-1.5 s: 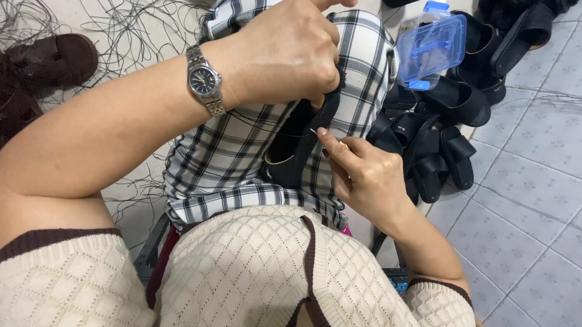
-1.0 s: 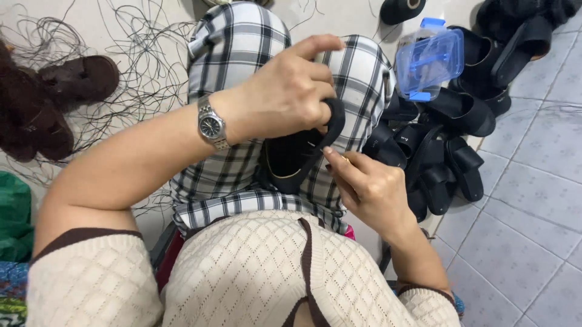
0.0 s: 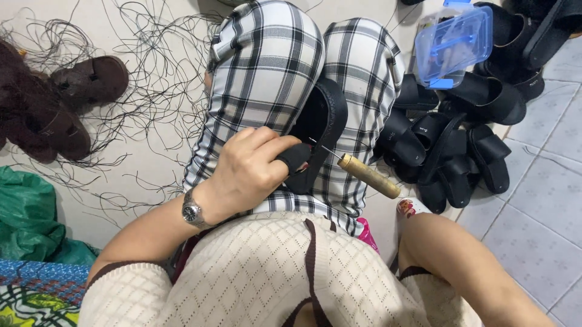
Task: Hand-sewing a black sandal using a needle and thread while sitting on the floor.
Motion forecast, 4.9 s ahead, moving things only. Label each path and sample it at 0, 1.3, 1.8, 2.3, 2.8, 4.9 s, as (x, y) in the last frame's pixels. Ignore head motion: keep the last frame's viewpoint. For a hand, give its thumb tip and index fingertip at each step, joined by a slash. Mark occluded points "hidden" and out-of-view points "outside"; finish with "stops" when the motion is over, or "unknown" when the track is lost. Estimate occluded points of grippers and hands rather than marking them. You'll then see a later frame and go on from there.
black sandal: (318, 132) (324, 134) (310, 122) (322, 121) (324, 119) (314, 130)
wooden-handled sewing awl: (364, 174) (361, 183) (391, 175) (373, 167) (375, 167) hidden
black sewing thread: (307, 148) (317, 165) (341, 156) (338, 162) (338, 160) (309, 153)
left hand: (298, 154)/(285, 160) (298, 180)/(310, 155) (280, 162)/(288, 135) (314, 156)/(309, 146) (318, 151)/(315, 144) (71, 74)/(79, 88)
right hand: (338, 173)/(327, 152) (364, 196)/(340, 165) (385, 194)/(363, 152) (338, 176)/(343, 173) (347, 168)/(350, 173) unknown

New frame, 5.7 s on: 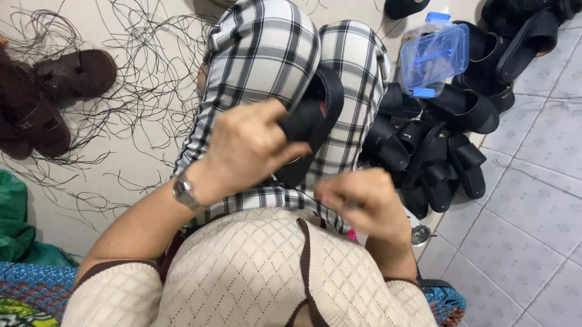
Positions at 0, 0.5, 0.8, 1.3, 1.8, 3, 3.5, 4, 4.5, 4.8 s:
black sandal: (314, 123) (314, 123) (314, 123) (301, 134) (320, 126) (320, 115) (325, 115) (319, 118) stops
wooden-handled sewing awl: (350, 200) (359, 152) (356, 154) (346, 156) (350, 160) (361, 168) (364, 163) (368, 169) (551, 217) (361, 159)
black sewing thread: (296, 141) (290, 135) (292, 142) (290, 144) hidden (329, 162) (330, 157) (313, 156) (300, 130) (319, 148)
left hand: (303, 136)/(281, 139) (46, 51)/(23, 28) (303, 108)/(280, 95) (316, 109)/(301, 99) (313, 130)/(284, 129) (305, 138)/(311, 126) (313, 138)/(308, 131) (288, 149)/(289, 141) (19, 33)/(27, 38) (303, 138)/(287, 139)
right hand: (319, 195)/(314, 187) (351, 156)/(333, 132) (349, 158)/(327, 134) (341, 166)/(324, 138) (332, 157)/(336, 136) (339, 172)/(339, 159) (332, 172)/(338, 171) (343, 173)/(331, 159) (556, 195)/(558, 201) (335, 153)/(341, 137)

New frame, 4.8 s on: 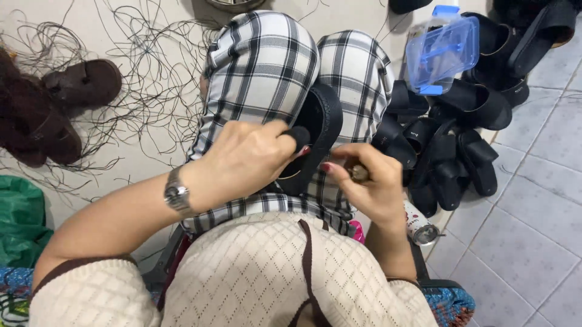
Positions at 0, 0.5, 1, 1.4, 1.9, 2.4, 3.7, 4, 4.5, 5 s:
black sandal: (314, 136) (314, 136) (314, 136) (314, 136) (301, 141) (318, 134) stops
wooden-handled sewing awl: (357, 171) (353, 164) (361, 155) (355, 153) (348, 158) (360, 155) (360, 155) (348, 154) (366, 166) (366, 166)
black sewing thread: (314, 159) (314, 148) (293, 134) (293, 135) (292, 139) (298, 132) (292, 129) (302, 133) (298, 142) (300, 134)
left hand: (297, 150)/(282, 151) (301, 131)/(280, 144) (60, 52)/(41, 68) (302, 106)/(277, 97) (319, 113)/(299, 102) (306, 256)/(321, 212) (294, 236)/(288, 237) (297, 144)/(282, 147) (305, 280)/(331, 171) (316, 217)/(327, 162)
right hand: (331, 163)/(336, 147) (323, 156)/(324, 156) (354, 165)/(340, 138) (350, 157)/(327, 130) (340, 170)/(326, 137) (328, 192)/(336, 180) (325, 200)/(327, 194) (340, 155)/(340, 136) (323, 194)/(328, 185) (304, 211)/(307, 201)

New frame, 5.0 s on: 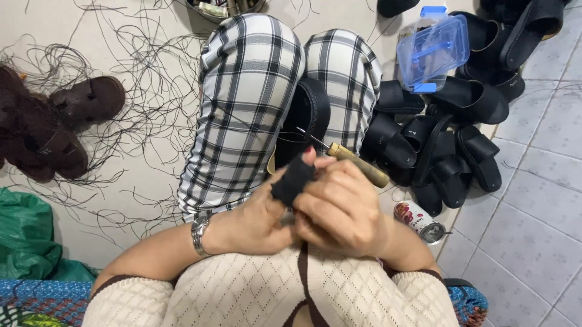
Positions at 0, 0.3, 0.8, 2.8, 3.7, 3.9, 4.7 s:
black sandal: (304, 120) (304, 120) (304, 120) (304, 120) (304, 120) (304, 120) (290, 144)
wooden-handled sewing awl: (355, 163) (336, 155) (334, 158) (460, 155) (309, 245) (348, 153) (338, 158)
black sewing thread: (287, 136) (295, 137) (296, 146) (288, 133) (288, 137) stops
left hand: (309, 217)/(314, 161) (287, 151)/(270, 157) (286, 161)/(289, 149) (244, 128)/(240, 128) (246, 144)/(236, 146) (79, 85)/(61, 90) (299, 157)/(287, 128)
right hand: (294, 211)/(296, 201) (331, 162)/(330, 139) (328, 159)/(323, 149) (424, 148)/(442, 127) (324, 244)/(298, 236) (344, 163)/(327, 138) (341, 167)/(316, 138)

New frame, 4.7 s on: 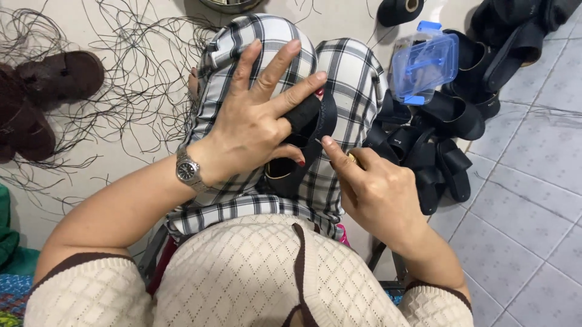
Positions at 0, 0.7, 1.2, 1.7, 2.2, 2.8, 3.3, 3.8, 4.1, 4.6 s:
black sandal: (305, 141) (309, 135) (309, 131) (312, 125) (312, 132) (315, 127) (315, 127) (302, 110) (319, 111) (319, 111)
wooden-handled sewing awl: (351, 159) (345, 146) (346, 154) (353, 156) (363, 160) (352, 175) (540, 179) (331, 134) (351, 146) (351, 157)
black sewing thread: (291, 135) (298, 137) (306, 142) (314, 139) (325, 157) (303, 157) hidden hidden hidden (318, 139)
left hand: (303, 154)/(295, 125) (291, 160)/(285, 156) (293, 171)/(298, 165) (292, 151)/(302, 147) (306, 145)/(309, 118) (288, 156)/(295, 141) (111, 67)/(94, 62) (274, 150)/(275, 148) (293, 133)/(280, 134) (308, 124)/(273, 140)
right hand: (347, 168)/(327, 137) (333, 146)/(336, 136) (341, 158)/(325, 142) (361, 166)/(334, 142) (331, 169)/(332, 169) (329, 168)/(319, 157) (526, 156)/(550, 157) (329, 107)/(339, 76) (322, 139)/(341, 112) (330, 137)/(327, 144)

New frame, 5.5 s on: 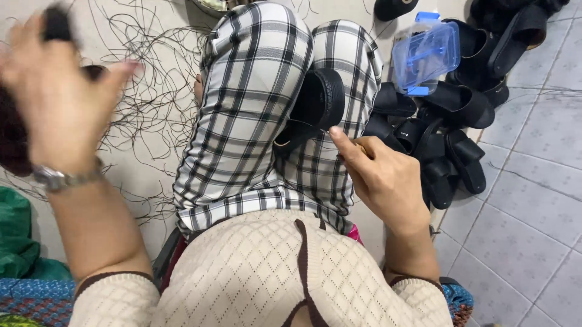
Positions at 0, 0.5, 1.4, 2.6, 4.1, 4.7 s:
black sandal: (311, 109) (318, 104) (315, 104) (322, 120) (303, 112) (304, 106)
wooden-handled sewing awl: (359, 147) (357, 152) (347, 143) (382, 187) (471, 164) (329, 133)
black sewing thread: (300, 122) (300, 124) (298, 132) (334, 158) hidden hidden
left hand: (135, 73)/(75, 49) (303, 129)/(319, 75) (289, 145)/(277, 145) (293, 152)/(313, 126) (132, 51)/(116, 44) (286, 167)/(281, 164)
right hand: (347, 148)/(334, 126) (354, 161)/(334, 121) (332, 140)/(336, 127) (377, 196)/(354, 158) (507, 156)/(508, 152) (311, 112)/(328, 75)

